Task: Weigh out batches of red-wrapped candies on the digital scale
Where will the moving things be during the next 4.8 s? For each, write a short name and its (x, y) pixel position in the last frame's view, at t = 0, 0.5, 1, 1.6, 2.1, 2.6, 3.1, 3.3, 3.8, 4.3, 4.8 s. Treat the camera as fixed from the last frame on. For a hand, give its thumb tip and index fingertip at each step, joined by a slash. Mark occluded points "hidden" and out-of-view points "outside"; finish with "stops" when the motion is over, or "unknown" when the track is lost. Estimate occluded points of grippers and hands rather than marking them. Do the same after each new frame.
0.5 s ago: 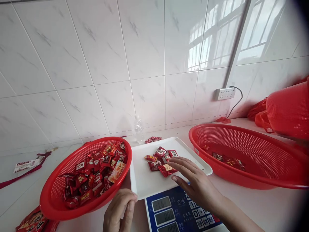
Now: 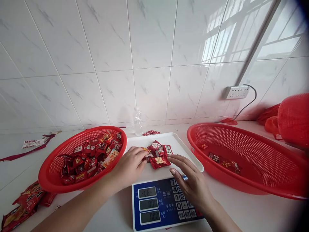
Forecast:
long red candy packet with gold label: (159, 161) (159, 161) (161, 159) (165, 157) hidden hidden hidden hidden hidden hidden hidden
small red and yellow candy: (146, 150) (147, 149) hidden hidden hidden hidden (160, 151) (162, 153) (162, 152) (159, 166) (160, 169)
red candy with white label: (168, 150) (168, 150) (168, 150) (168, 150) (155, 159) (157, 165) hidden hidden hidden hidden hidden
dark red candy packet: (147, 158) (143, 161) (143, 163) (142, 165) hidden hidden hidden hidden hidden hidden hidden
left hand: (145, 160)/(151, 155) (140, 155)/(148, 156) (170, 161)/(162, 143) (161, 164)/(169, 157) (162, 159)/(154, 145) (172, 156)/(166, 144) (170, 173)/(166, 154) (169, 172)/(163, 149) (171, 159)/(167, 147) (163, 159)/(161, 148) (171, 164)/(170, 149)
right hand: (172, 169)/(166, 159) (175, 169)/(169, 161) (175, 166)/(169, 158) (177, 163)/(171, 157) (176, 164)/(170, 158) (177, 162)/(170, 157) (175, 164)/(169, 159) stops

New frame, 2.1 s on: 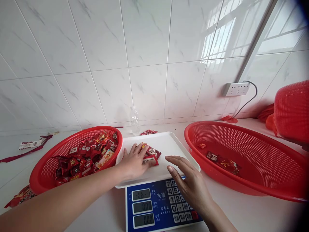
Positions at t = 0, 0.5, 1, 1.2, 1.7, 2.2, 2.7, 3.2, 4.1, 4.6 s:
small red and yellow candy: hidden hidden (154, 152) (156, 154) (157, 152) (153, 167) (154, 171) (153, 158) hidden hidden
left hand: (157, 160)/(149, 145) (167, 156)/(162, 144) (164, 174)/(161, 154) (163, 173)/(158, 149) (165, 160)/(163, 147) (157, 159)/(156, 149) (166, 165)/(165, 149) (161, 167)/(164, 154) (167, 164)/(164, 149) (141, 169)/(152, 150)

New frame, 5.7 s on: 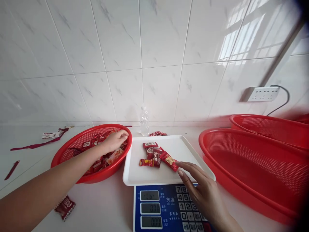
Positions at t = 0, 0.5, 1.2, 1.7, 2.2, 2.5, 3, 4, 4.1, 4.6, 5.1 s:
long red candy packet with gold label: (170, 160) (170, 160) (170, 160) (170, 160) (170, 160) (170, 160) (167, 159) (160, 157) (163, 157) (215, 148) hidden
left hand: (129, 137)/(130, 138) (106, 163)/(110, 161) (91, 174)/(99, 155) (112, 142)/(112, 138) (156, 154)/(155, 144) (155, 149)/(156, 140) (117, 180)/(120, 165) (121, 172)/(126, 161) stops
right hand: (180, 171)/(174, 165) (179, 172)/(174, 167) (178, 173)/(174, 167) (178, 171)/(173, 166) (182, 169)/(175, 164) (183, 169)/(176, 163) (169, 166)/(162, 155) (157, 162)/(154, 150) (163, 163)/(159, 154) (211, 150)/(204, 144) (147, 152)/(144, 144)

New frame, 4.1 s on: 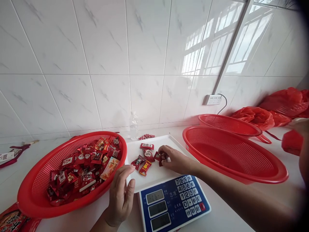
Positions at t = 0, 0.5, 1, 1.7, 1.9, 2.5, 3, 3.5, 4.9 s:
long red candy packet with gold label: (161, 157) (199, 141) hidden hidden hidden hidden hidden hidden hidden
small red and yellow candy: (145, 168) (145, 168) (145, 168) (145, 168) (145, 168) (141, 168) (159, 169) (177, 152) (168, 173)
red candy with white label: (147, 146) (147, 146) (144, 147) (169, 142) (177, 144) (200, 150) stops
dark red candy packet: (138, 162) (138, 162) (138, 162) (138, 162) (138, 162) (136, 164) (155, 161) (162, 157) (166, 161)
left hand: (131, 180)/(135, 168) (130, 179)/(135, 168) (130, 178)/(134, 168) (131, 179)/(136, 170) (132, 179)/(136, 170) (130, 179)/(135, 168) (133, 180)/(138, 171) (133, 180)/(139, 172) (137, 182)/(143, 178)
right hand: (163, 162)/(157, 155) (197, 144)/(191, 140) (146, 155)/(141, 148) (172, 146)/(168, 148) (196, 140)/(193, 141) (142, 173)/(132, 164) (159, 162)/(155, 164) (178, 146)/(179, 150) (167, 161)/(160, 161)

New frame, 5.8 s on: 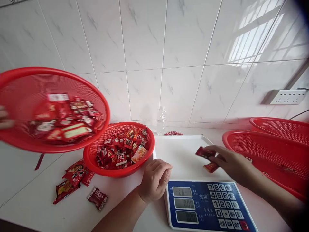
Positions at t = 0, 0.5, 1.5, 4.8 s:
left hand: (168, 171)/(174, 170) (174, 169)/(178, 170) (119, 171)/(124, 170) (140, 136)/(137, 136)
right hand: (210, 154)/(203, 151) (231, 148)/(226, 143) (208, 170)/(200, 166) unknown

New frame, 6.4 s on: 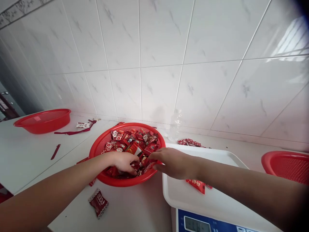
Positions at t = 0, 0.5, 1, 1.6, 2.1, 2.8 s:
orange and white snack packet: (135, 150) (135, 150) (141, 151) stops
left hand: (136, 175)/(137, 169) (120, 178)/(126, 168) (129, 170)/(129, 164) (146, 176)/(145, 167) (139, 179)/(140, 179) (131, 158)/(132, 163)
right hand: (157, 166)/(148, 164) (144, 176)/(136, 166) (147, 151)/(147, 150) (144, 156)/(146, 153) (145, 156)/(145, 152) (148, 149)/(142, 144)

